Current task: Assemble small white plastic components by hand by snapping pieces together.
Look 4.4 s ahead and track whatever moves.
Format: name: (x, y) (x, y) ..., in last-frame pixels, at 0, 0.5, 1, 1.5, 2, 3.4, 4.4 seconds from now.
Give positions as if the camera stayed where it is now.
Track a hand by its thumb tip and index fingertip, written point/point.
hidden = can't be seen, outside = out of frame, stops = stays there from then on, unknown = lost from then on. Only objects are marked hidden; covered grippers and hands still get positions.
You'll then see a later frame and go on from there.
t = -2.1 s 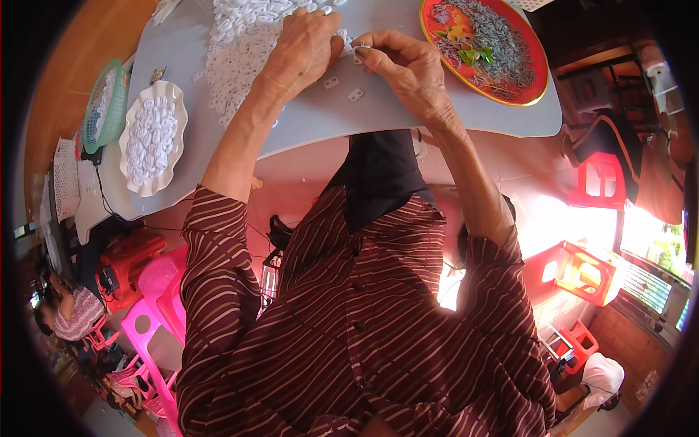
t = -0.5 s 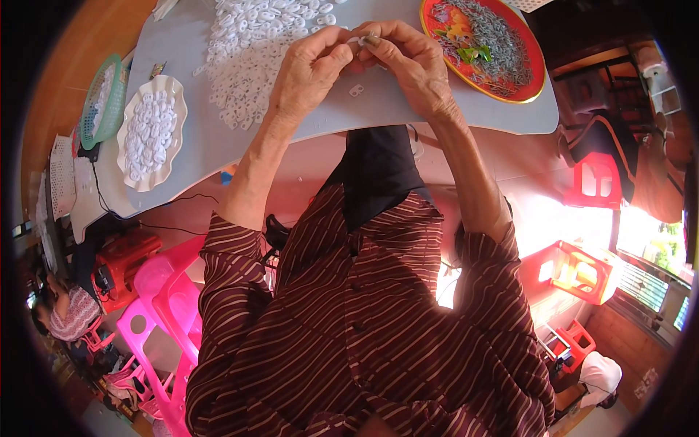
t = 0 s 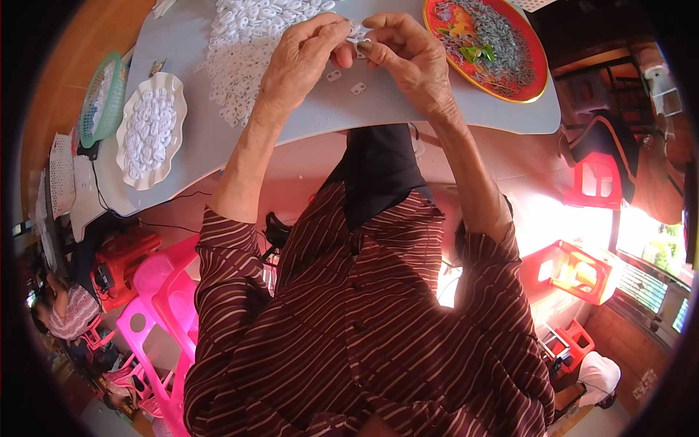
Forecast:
left hand: (344, 24)/(351, 43) (347, 27)/(344, 48) (351, 31)/(346, 51) (356, 34)/(355, 49) (352, 34)/(353, 45) (356, 40)/(354, 56) (332, 45)/(343, 52)
right hand: (367, 46)/(367, 27) (366, 48)/(367, 27) (368, 51)/(364, 27) (366, 48)/(363, 27) (358, 57)/(360, 35) (366, 54)/(366, 46) outside

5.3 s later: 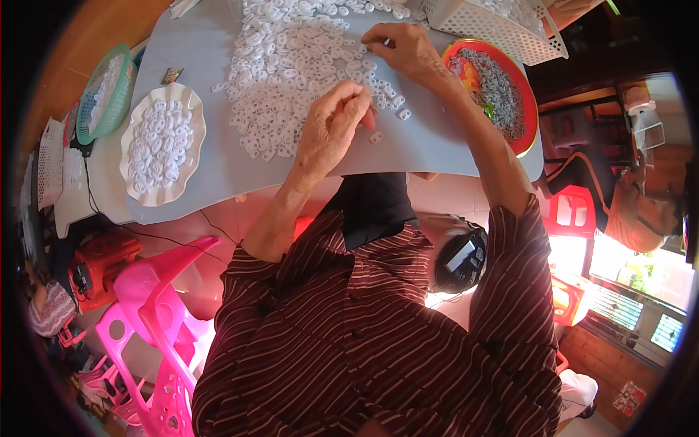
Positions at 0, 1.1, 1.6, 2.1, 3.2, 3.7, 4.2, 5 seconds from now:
white plastic link assembly with grey pins: hidden (365, 65) (372, 77) (367, 104) (373, 107) (373, 104) (377, 106) (381, 109)
left hand: (368, 95)/(369, 106) (357, 66)/(360, 66) (364, 74)/(372, 73) (363, 104)/(366, 106) (373, 108)/(375, 111) (371, 107)/(370, 107) (374, 109)/(373, 112) (376, 111)/(377, 113)
right hand: (372, 44)/(369, 39) (373, 59)/(367, 62) (388, 72)/(385, 70) (478, 78)/(476, 68) (465, 67)/(468, 66) (391, 97)/(386, 90) (389, 101)/(385, 93) (391, 101)/(384, 106)

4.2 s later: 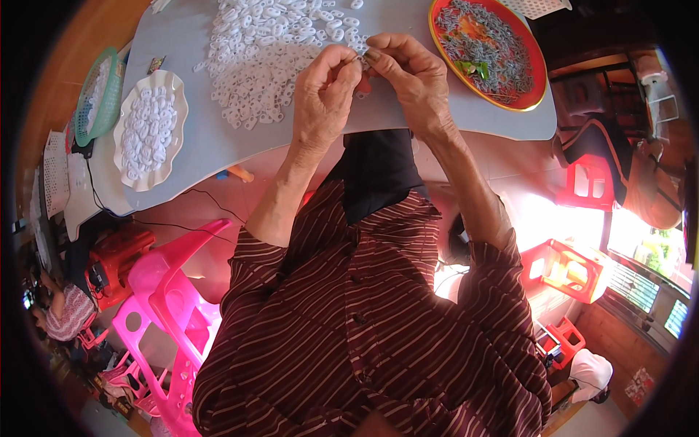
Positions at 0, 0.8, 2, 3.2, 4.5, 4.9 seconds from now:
white plastic link assembly with grey pins: (363, 61) (367, 64) (370, 62) (384, 46) (376, 53) (378, 51)
left hand: (359, 64)/(359, 68) (361, 67)/(364, 69) (366, 65)/(367, 67) (366, 30)/(364, 26) (357, 37)/(362, 44) (362, 37)/(364, 43)
right hand: (374, 54)/(370, 48) (376, 54)/(370, 61) (376, 54)/(373, 63) (392, 47)/(381, 46) (379, 57)/(380, 41) (382, 55)/(383, 38)

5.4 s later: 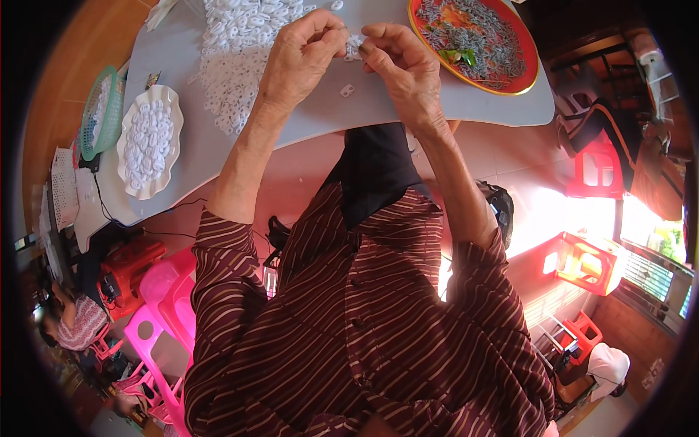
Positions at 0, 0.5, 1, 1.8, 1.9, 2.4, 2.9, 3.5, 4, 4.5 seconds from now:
white plastic link assembly with grey pins: (362, 47) (362, 43) (357, 42) (355, 54) (353, 56) (355, 54) (355, 62) (354, 66) (357, 58) (358, 57)
left hand: (347, 34)/(347, 38) (350, 37)/(348, 42) (349, 35)/(347, 47) (345, 47)/(341, 55) (345, 48)/(341, 55) (343, 48)/(342, 59) (344, 54)/(346, 59) (345, 57)/(336, 73) (347, 49)/(343, 58) (346, 47)/(342, 56)
right hand: (366, 49)/(366, 34) (369, 50)/(369, 32) (366, 49)/(363, 32) (349, 65)/(351, 43) (348, 66)/(351, 46) (346, 63)/(356, 52) (347, 69)/(356, 59) (349, 76)/(355, 61) (354, 74)/(365, 46) (357, 70)/(367, 44)

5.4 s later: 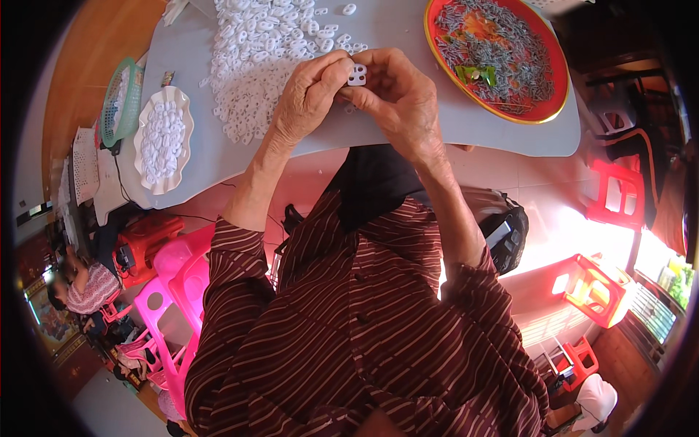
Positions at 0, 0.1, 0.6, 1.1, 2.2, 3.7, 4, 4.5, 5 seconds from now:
white plastic link assembly with grey pins: (357, 74) (358, 74) (363, 75) (365, 80) (371, 81) (372, 62) hidden hidden hidden
left hand: (346, 62)/(347, 67) (347, 62)/(348, 67) (353, 65)/(354, 74) (355, 68)/(357, 84) (362, 66)/(358, 83) (359, 74)/(359, 76) (340, 55)/(345, 61) (293, 36)/(310, 39) (293, 37)/(312, 39)
right hand: (347, 92)/(358, 66) (350, 90)/(360, 67) (357, 85)/(365, 73) (358, 88)/(368, 78) (364, 88)/(372, 77) (378, 63)/(373, 60) outside outside (336, 13)/(338, 8)

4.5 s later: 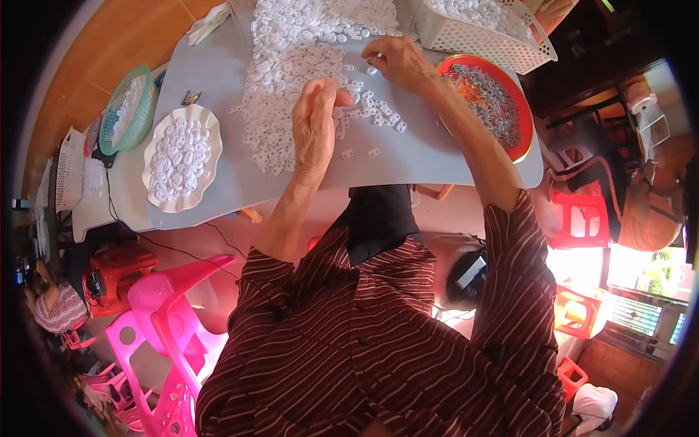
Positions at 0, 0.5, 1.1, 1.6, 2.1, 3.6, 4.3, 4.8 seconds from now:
flat white two-hole plastic plate: hidden hidden (351, 88) (354, 90) hidden (359, 104) (361, 105) (374, 111)
left hand: (331, 86)/(341, 91) (330, 87)/(341, 92) (350, 92)/(352, 93) (352, 96)/(356, 96) (343, 97)/(346, 94) (353, 103)/(358, 104) (359, 103)/(361, 104) (368, 110)/(370, 113)
right hand: (372, 59)/(367, 54) (352, 70)/(353, 66) (356, 77)/(349, 77) (363, 89)/(360, 86) (420, 74)/(422, 72) (467, 85)/(461, 81) (459, 81)/(461, 75) (388, 104)/(382, 101)

